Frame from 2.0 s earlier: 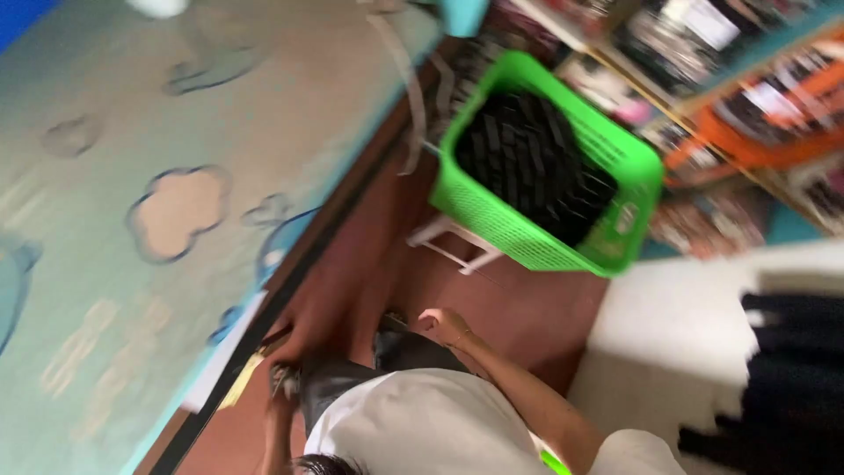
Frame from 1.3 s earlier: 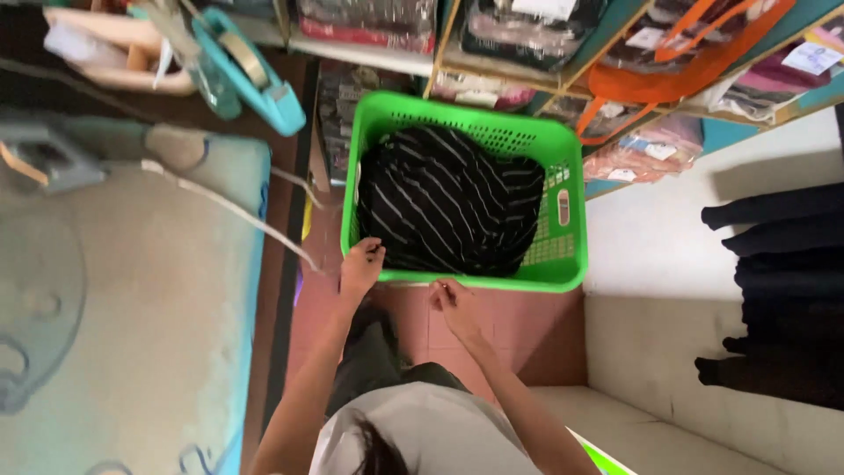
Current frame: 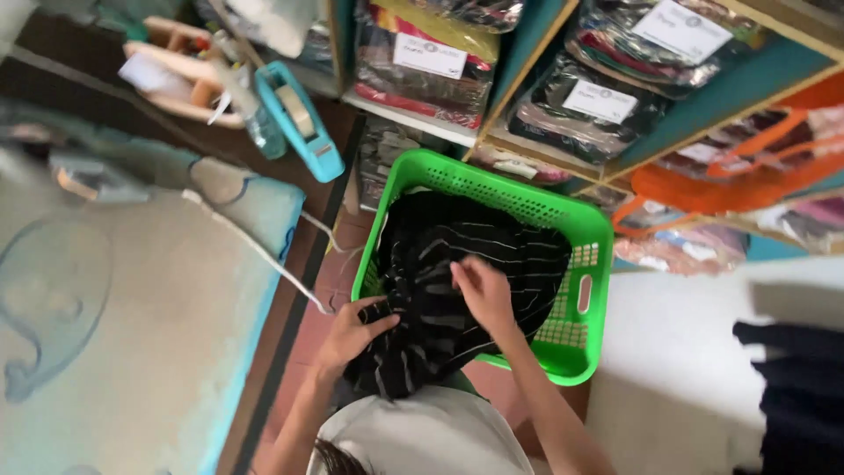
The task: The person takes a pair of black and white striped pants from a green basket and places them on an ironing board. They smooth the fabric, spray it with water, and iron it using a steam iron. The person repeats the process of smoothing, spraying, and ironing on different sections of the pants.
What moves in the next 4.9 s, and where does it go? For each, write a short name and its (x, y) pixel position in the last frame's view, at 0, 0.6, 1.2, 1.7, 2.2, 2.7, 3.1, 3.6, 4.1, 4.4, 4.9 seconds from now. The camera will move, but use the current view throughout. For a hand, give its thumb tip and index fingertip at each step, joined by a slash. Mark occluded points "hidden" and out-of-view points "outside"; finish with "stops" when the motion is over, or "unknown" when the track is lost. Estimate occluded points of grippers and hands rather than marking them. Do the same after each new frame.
black and white striped pants: (442, 301) (392, 416) outside outside outside outside outside outside outside outside outside
left hand: (400, 314)/(388, 299) outside outside outside outside outside outside outside outside outside outside
right hand: (450, 265)/(449, 288) (369, 414)/(356, 405) outside outside outside outside outside outside outside/(218, 458) (249, 473)/(248, 447) outside

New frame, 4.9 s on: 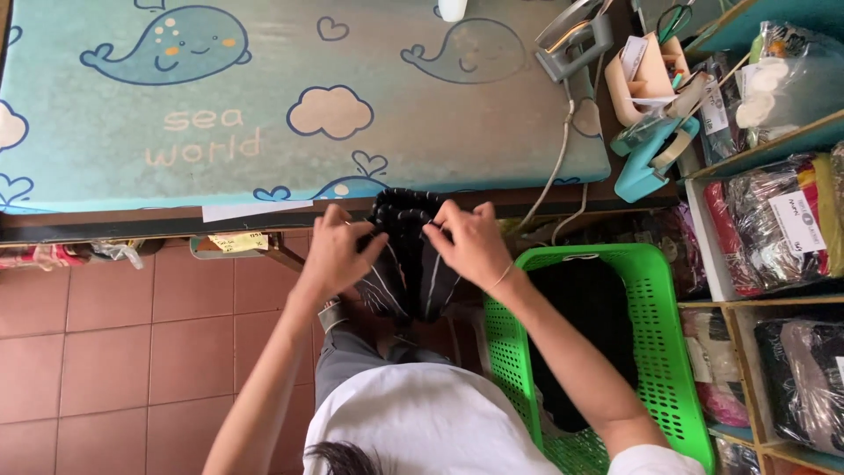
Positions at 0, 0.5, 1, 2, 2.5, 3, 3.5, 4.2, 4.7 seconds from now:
black and white striped pants: (406, 257) (401, 271) (397, 267) (418, 272) (415, 286) (438, 279) (374, 198) (140, 58) (167, 82)
left hand: (386, 242)/(373, 236) (395, 279)/(387, 275) (405, 267)/(383, 270) (373, 272)/(366, 253) (351, 281)/(354, 261) (367, 282)/(371, 262) (266, 195)/(252, 184) outside (13, 18)/outside
right hand: (425, 232)/(438, 224) (390, 286)/(409, 250) (410, 286)/(419, 256) (481, 241)/(481, 205) (479, 259)/(488, 240) (510, 248)/(518, 227) (445, 113)/(434, 104) outside outside

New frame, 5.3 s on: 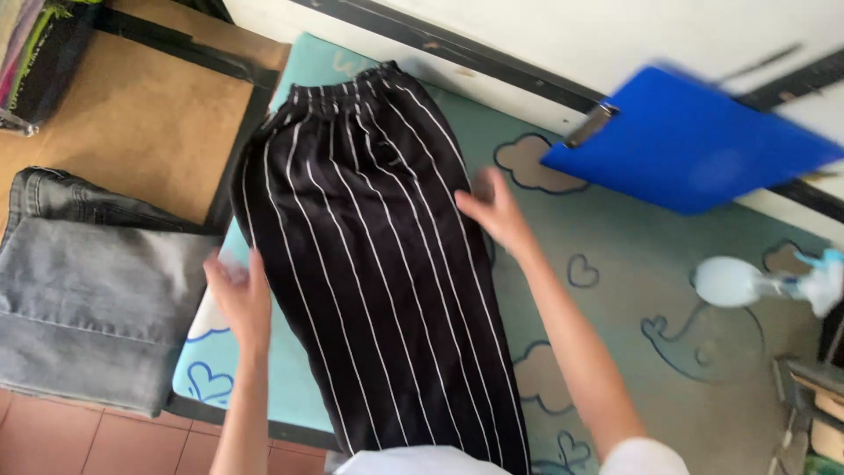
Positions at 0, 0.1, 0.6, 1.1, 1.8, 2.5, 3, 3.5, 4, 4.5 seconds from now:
black and white striped pants: (382, 277) (382, 277) (398, 328) (444, 434) (455, 432) (512, 335) (531, 347) (501, 370) (494, 389) (506, 388)
left hand: (268, 254)/(236, 252) (287, 307)/(262, 307) (386, 466)/(384, 473) outside outside (496, 431)/(475, 421) (389, 315)/(365, 314) (328, 379)/(307, 382) (440, 344)/(438, 329) (481, 329)/(482, 290)
right hand: (447, 199)/(477, 169) (466, 273)/(487, 251) (508, 465)/(524, 471) outside outside (727, 438)/(746, 437) outside/(573, 458) outside/(593, 450) (584, 408)/(600, 386) (691, 404)/(714, 388)

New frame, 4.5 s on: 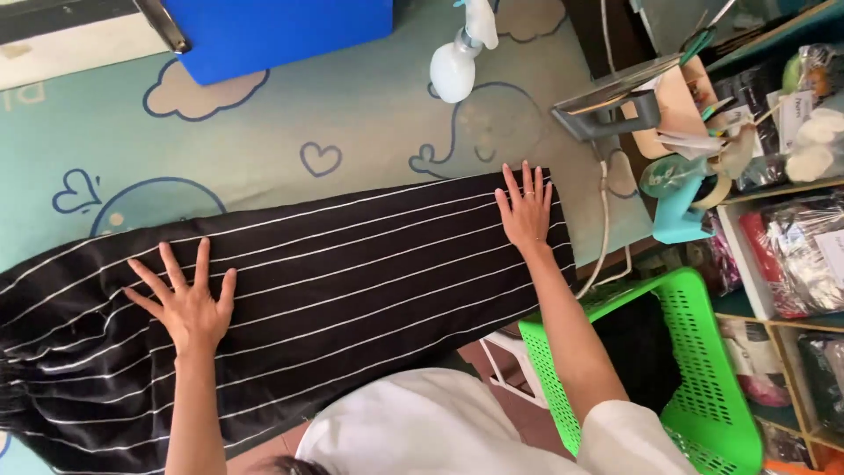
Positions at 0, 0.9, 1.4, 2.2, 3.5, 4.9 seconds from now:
black and white striped pants: (310, 301) (309, 288) (313, 279) (300, 286) stops
left hand: (234, 272)/(206, 238) (269, 251)/(234, 227) (334, 298)/(311, 270) (204, 334)/(180, 328) (360, 345)/(347, 318) (529, 271)/(529, 246)
right hand: (498, 193)/(506, 166) (548, 180)/(574, 186) (526, 221)/(540, 211) (372, 261)/(398, 239) (400, 279)/(388, 251) (472, 196)/(469, 173)

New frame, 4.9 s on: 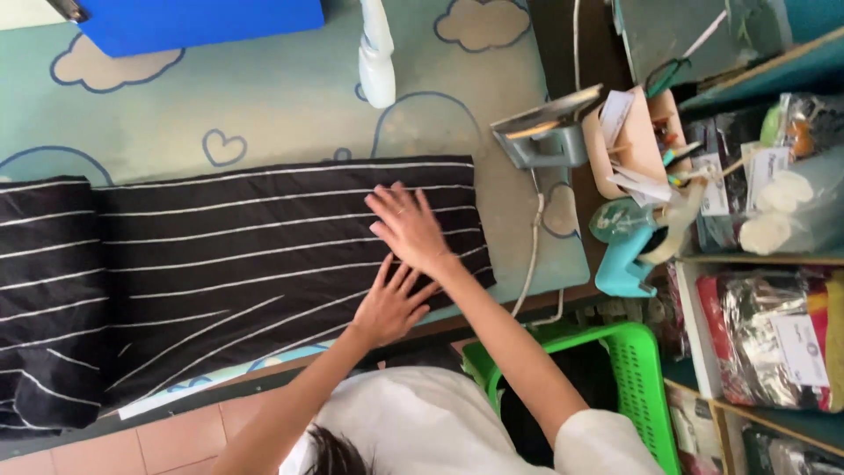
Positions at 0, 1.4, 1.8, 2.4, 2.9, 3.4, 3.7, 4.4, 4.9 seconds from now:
black and white striped pants: (218, 277) (218, 277) (218, 277) (218, 277) (218, 277) (218, 277) (218, 277) (235, 278) (204, 278)
white spray bottle with blue nozzle: (377, 59) (415, 126) (497, 310) (324, 335) (390, 319) (381, 77) (381, 65) stops
left hand: (429, 308)/(436, 281) (393, 333)/(397, 298) (362, 352)/(351, 312) (346, 386)/(353, 344) (329, 337)/(338, 313) (411, 306)/(417, 272) (416, 304)/(425, 271) (464, 298)/(465, 244) (411, 290)/(412, 258)
right hand: (379, 219)/(377, 193) (411, 109)/(428, 65) (471, 267)/(468, 271) (258, 333)/(279, 339) (331, 303)/(343, 304) (366, 55)/(368, 17) (376, 80)/(413, 25) (475, 278)/(492, 286) (534, 139)/(570, 138)

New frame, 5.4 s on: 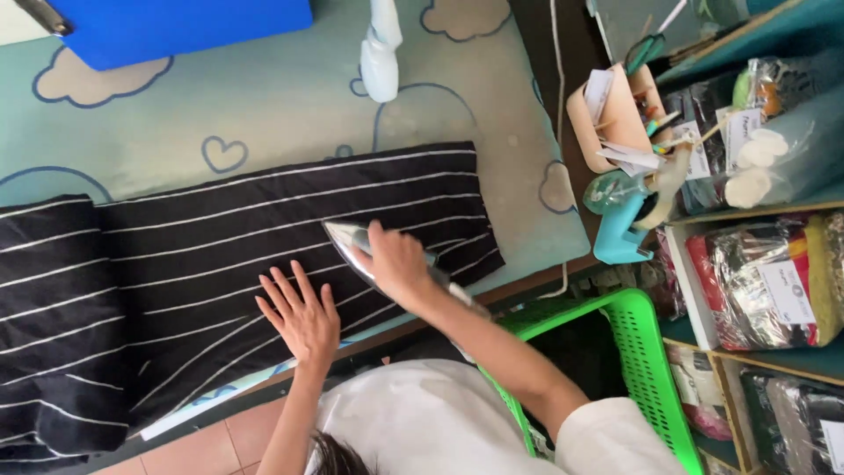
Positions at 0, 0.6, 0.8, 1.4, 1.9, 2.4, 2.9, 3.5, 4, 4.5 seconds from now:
grey steam iron: (380, 259) (403, 247) (427, 252) (362, 242) (427, 203) (477, 232) (436, 197) (379, 202) (349, 259) (454, 251)
left hand: (329, 288)/(295, 264) (327, 289)/(294, 265) (327, 288)/(294, 265) (318, 273)/(298, 245) (304, 241)/(297, 222) (386, 174)/(370, 160) (316, 184)/(301, 180) (291, 299)/(284, 279) (251, 340)/(226, 310) (265, 360)/(240, 327)
right hand: (365, 242)/(387, 224) (402, 216)/(422, 221) (415, 236)/(440, 237) (348, 226)/(370, 223) (420, 181)/(441, 186) (464, 215)/(486, 224) (416, 180)/(441, 185) (365, 186)/(385, 186) (348, 239)/(371, 241) (446, 230)/(465, 238)

